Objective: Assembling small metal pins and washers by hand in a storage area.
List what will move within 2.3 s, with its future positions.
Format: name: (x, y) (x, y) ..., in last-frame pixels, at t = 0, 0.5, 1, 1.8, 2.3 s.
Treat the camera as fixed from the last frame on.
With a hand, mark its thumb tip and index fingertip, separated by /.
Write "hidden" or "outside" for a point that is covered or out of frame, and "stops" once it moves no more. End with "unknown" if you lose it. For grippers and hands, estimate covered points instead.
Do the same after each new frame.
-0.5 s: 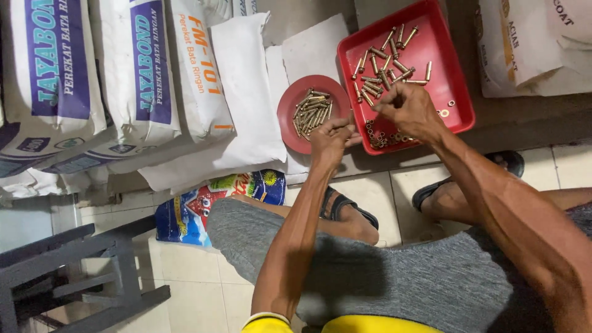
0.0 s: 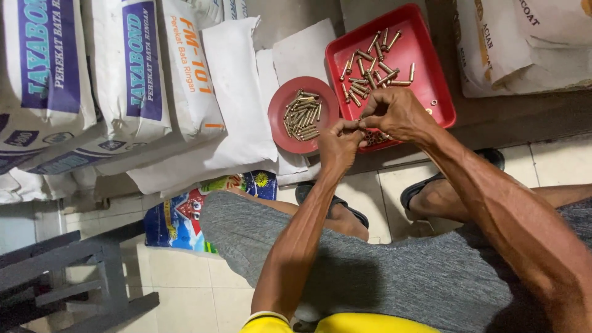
small metal pin: (352, 128) (340, 134) (343, 136) (344, 136) (358, 131)
left hand: (362, 135)/(361, 124) (351, 132)/(347, 127) (357, 132)/(353, 128) (353, 133)/(351, 127) (361, 132)/(363, 128)
right hand: (361, 124)/(363, 114) (382, 135)/(377, 131) (378, 138)/(377, 133) (381, 134)/(379, 127) (359, 127)/(359, 118)

